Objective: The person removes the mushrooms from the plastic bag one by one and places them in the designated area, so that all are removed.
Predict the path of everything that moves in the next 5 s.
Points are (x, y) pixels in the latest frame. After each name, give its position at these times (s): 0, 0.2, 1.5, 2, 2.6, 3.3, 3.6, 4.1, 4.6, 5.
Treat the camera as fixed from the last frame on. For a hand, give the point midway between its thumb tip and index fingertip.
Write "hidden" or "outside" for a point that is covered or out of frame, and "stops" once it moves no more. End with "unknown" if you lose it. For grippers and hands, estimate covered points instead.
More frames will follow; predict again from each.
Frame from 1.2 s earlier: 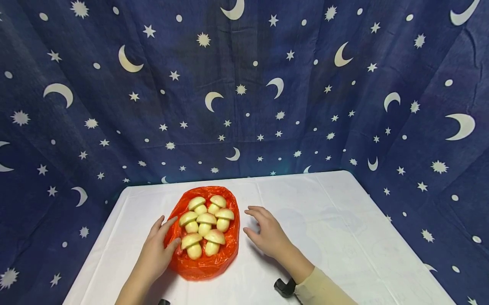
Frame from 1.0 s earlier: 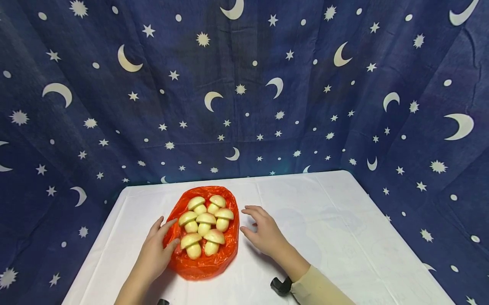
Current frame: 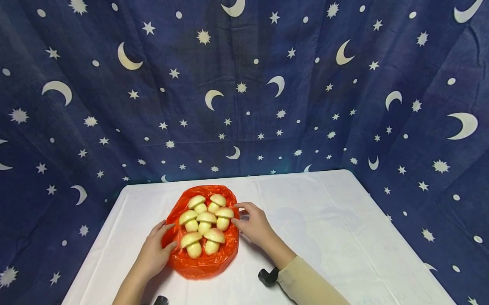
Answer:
cream toy mushroom: (224, 216) (224, 216) (223, 217) (222, 217) (223, 217) (228, 216) (232, 214) (238, 212) (245, 210) (249, 208)
right hand: (234, 214) (232, 214) (226, 213) (224, 214) (225, 214) (230, 212) (234, 210) (239, 208) (246, 206) (251, 204)

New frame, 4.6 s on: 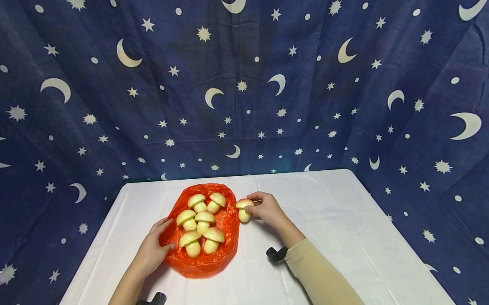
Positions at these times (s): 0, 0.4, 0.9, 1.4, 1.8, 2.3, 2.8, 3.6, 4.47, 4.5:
cream toy mushroom: (244, 209) (249, 207) (252, 204) stops
right hand: (246, 205) (251, 203) (254, 199) (257, 197) (259, 196) (260, 195) (260, 193) (264, 189) (250, 200) (250, 201)

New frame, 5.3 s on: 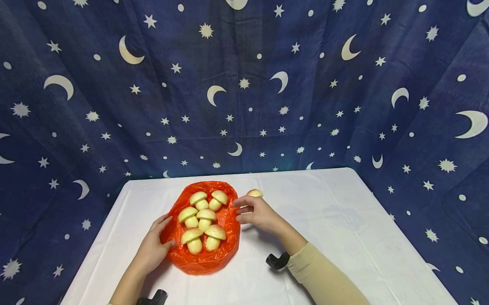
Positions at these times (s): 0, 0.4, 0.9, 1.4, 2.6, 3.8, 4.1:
cream toy mushroom: (214, 236) (214, 236) (214, 236) (214, 236) (214, 236) (222, 233) (226, 230)
right hand: (236, 212) (230, 218) (225, 223) (221, 229) (217, 230) (226, 225) (229, 223)

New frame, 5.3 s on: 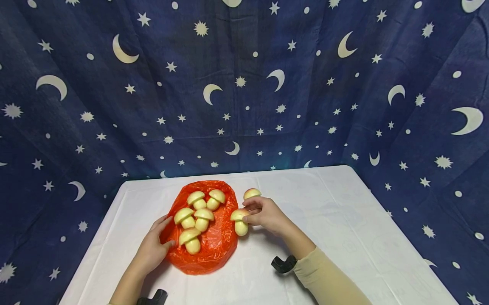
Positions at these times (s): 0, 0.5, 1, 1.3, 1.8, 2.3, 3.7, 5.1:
cream toy mushroom: (241, 221) (249, 217) (258, 214) (262, 214) (267, 211) (271, 208) (272, 197) (271, 196)
right hand: (244, 213) (252, 209) (261, 207) (265, 207) (270, 205) (273, 203) (275, 191) (277, 190)

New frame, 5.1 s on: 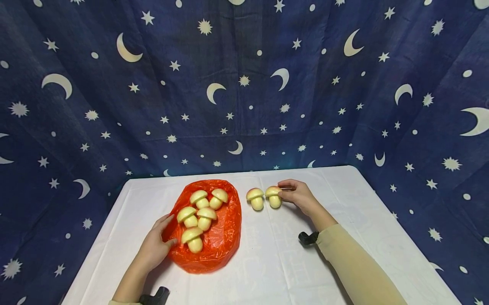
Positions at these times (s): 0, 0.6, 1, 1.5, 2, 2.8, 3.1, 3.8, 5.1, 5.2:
right hand: (280, 190) (285, 189) (288, 190) (283, 194) (272, 199) (253, 203) (247, 204) (237, 203) (228, 200) (228, 200)

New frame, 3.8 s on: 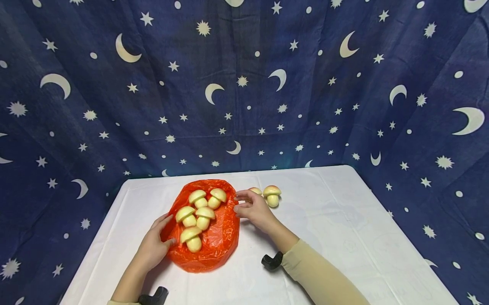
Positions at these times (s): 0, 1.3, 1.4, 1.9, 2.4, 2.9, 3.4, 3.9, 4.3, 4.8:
right hand: (236, 202) (227, 200) (226, 199) (224, 199) (222, 196) stops

